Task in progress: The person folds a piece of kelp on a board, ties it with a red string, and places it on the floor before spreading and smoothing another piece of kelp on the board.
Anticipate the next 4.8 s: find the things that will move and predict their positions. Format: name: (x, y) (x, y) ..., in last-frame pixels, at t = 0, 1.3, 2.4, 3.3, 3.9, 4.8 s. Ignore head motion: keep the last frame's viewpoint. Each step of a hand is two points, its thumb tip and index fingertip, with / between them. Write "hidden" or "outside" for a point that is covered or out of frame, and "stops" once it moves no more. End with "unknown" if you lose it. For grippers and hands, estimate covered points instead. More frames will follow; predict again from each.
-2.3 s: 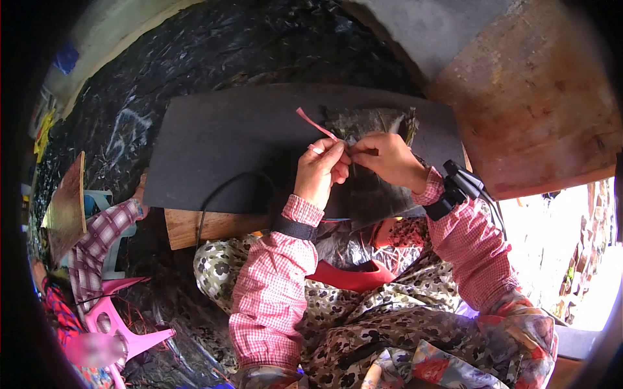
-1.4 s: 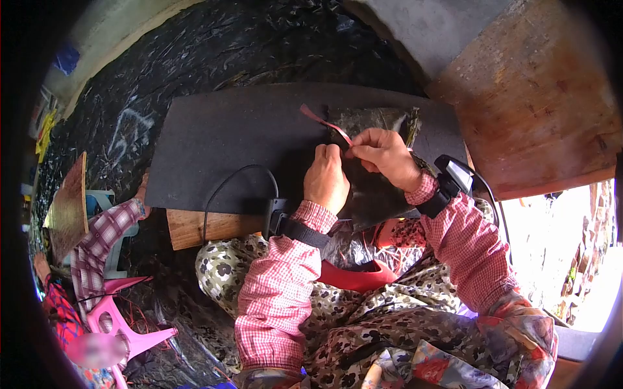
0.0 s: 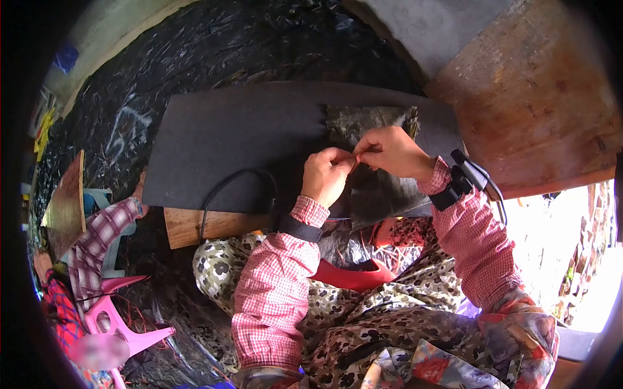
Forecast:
red string: (354, 159) (354, 160) (382, 157) (370, 162) stops
left hand: (351, 160)/(352, 159) (334, 155)/(336, 154) (309, 164)/(298, 133) (354, 174)/(349, 173) (360, 175)/(354, 173) (352, 170)/(348, 153)
right hand: (362, 158)/(359, 153) (372, 170)/(371, 163) (436, 153)/(435, 143) (405, 183)/(400, 173) stops

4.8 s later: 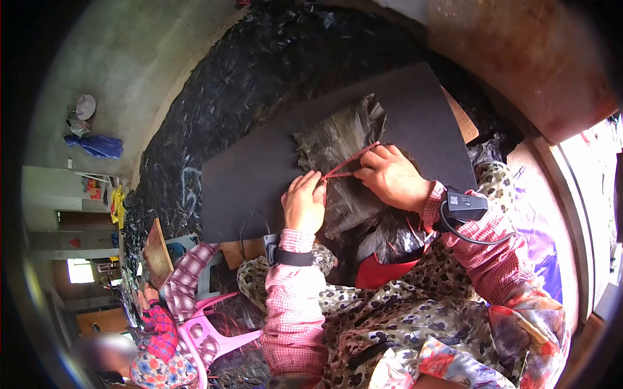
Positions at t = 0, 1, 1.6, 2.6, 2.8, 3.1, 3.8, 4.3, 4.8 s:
left hand: (320, 186)/(316, 171) (384, 204)/(384, 184) (333, 216)/(333, 203) (336, 227)/(332, 227) (338, 227)/(333, 228) (329, 236)/(325, 229) (334, 244)/(337, 228) (333, 164)/(322, 144) (358, 144)/(353, 122)
right hand: (370, 183)/(361, 176) (377, 146)/(368, 129) (393, 174)/(386, 165) (408, 157)/(406, 145) (391, 164)/(387, 151) (401, 163)/(399, 151) (406, 201)/(401, 189) (381, 175)/(375, 159) (371, 153)/(369, 126)

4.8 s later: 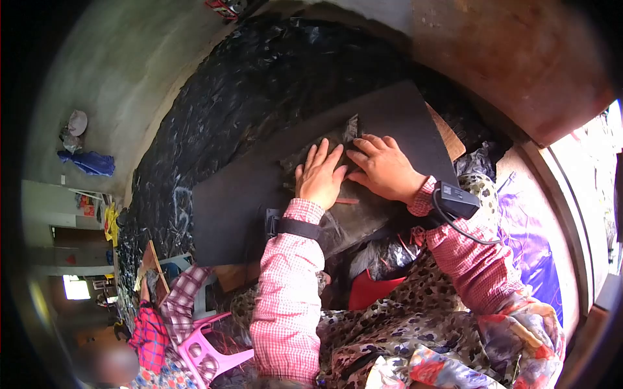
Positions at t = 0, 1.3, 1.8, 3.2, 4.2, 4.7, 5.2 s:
left hand: (341, 167)/(335, 146) (322, 250)/(320, 247) (327, 247)/(313, 235) (329, 244)/(326, 242) (343, 241)/(335, 222) (328, 213)/(316, 194) (331, 187)/(321, 162)
right hand: (353, 176)/(350, 150) (370, 224)/(360, 213) (369, 223)/(361, 213) (363, 234)/(350, 223) (361, 225)/(355, 209) (367, 224)/(361, 208) (355, 197)/(348, 178)

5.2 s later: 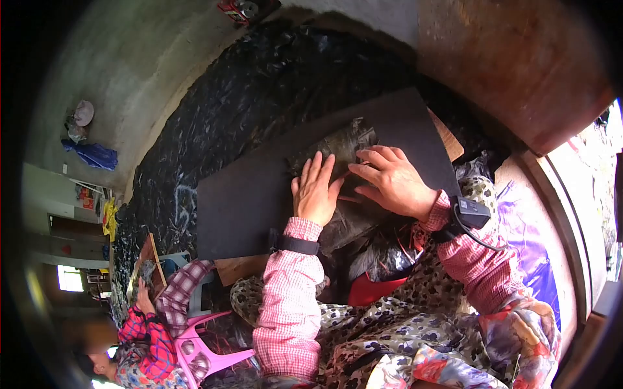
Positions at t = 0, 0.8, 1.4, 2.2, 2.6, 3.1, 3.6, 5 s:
folded kelp bundle: (344, 183) (344, 183) (344, 183) (327, 239) (233, 358) outside (353, 351) (339, 362)
red string: (349, 197) (349, 197) (349, 197) (310, 236) (223, 343) (284, 382) (351, 343) (340, 356)
left hand: (339, 183)/(330, 158) (148, 333)/(147, 320) (330, 320)/(338, 311) (307, 271)/(314, 260) (226, 371)/(220, 361) outside/(283, 388) (344, 355)/(344, 357) (379, 354)/(380, 351)
right hand: (363, 191)/(357, 172) (366, 238)/(349, 221) (363, 225)/(347, 217) (332, 296)/(327, 286) (349, 267)/(346, 264) (324, 270)/(321, 263) (326, 278)/(324, 270) (327, 292)/(324, 284)

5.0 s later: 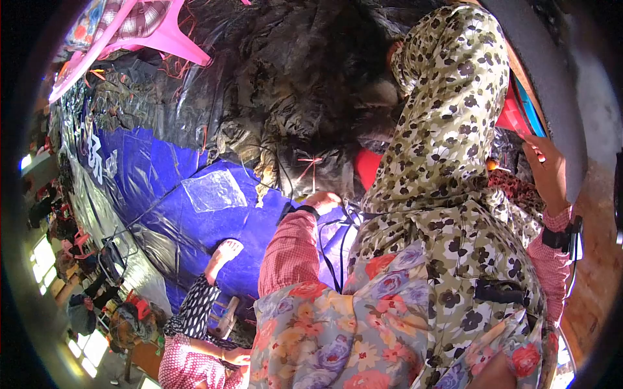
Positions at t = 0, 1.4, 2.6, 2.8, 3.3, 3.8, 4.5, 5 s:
long ruffled kelp strip: hidden hidden (295, 43) (291, 37) hidden hidden (598, 133) (603, 156)
left hand: (336, 206)/(337, 204) (196, 119)/(199, 109) (298, 49)/(291, 44) (285, 38)/(279, 38) unknown
right hand: (528, 146)/(528, 138) (528, 141)/(527, 132) (539, 158)/(539, 154) (546, 160)/(544, 156) (551, 158)/(551, 152) (584, 165)/(579, 160) (608, 222)/(608, 206) (607, 240)/(610, 229)

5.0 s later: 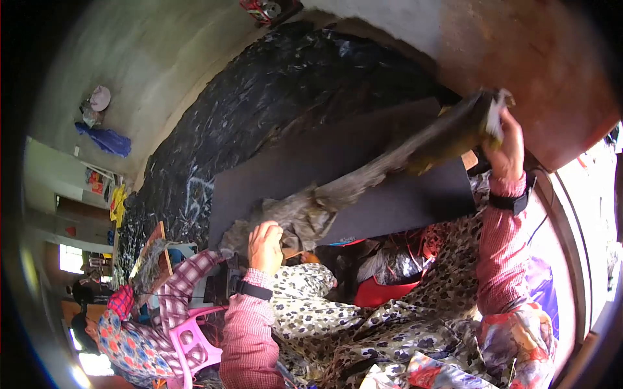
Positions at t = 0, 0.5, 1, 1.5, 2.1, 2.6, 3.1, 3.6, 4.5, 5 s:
long ruffled kelp strip: (355, 183) (367, 182) (368, 176) (356, 143) (368, 168) (326, 199) (335, 194) (358, 165) (373, 164) (382, 170)
left hand: (280, 239)/(281, 236) (304, 214)/(302, 210) (290, 183)/(289, 178) (326, 215)/(323, 197) (287, 248)/(295, 246) (238, 251)/(235, 253) (222, 245)/(218, 238) (336, 217)/(337, 206) (404, 182)/(406, 177) (412, 210)/(418, 203)
right hand: (499, 104)/(485, 90) (449, 151)/(440, 130) (451, 132)/(444, 127) (451, 151)/(447, 136) (440, 161)/(433, 146) (440, 157)/(431, 140) (436, 152)/(435, 146) (457, 158)/(456, 147) (454, 120)/(449, 114) (453, 106)/(454, 98)

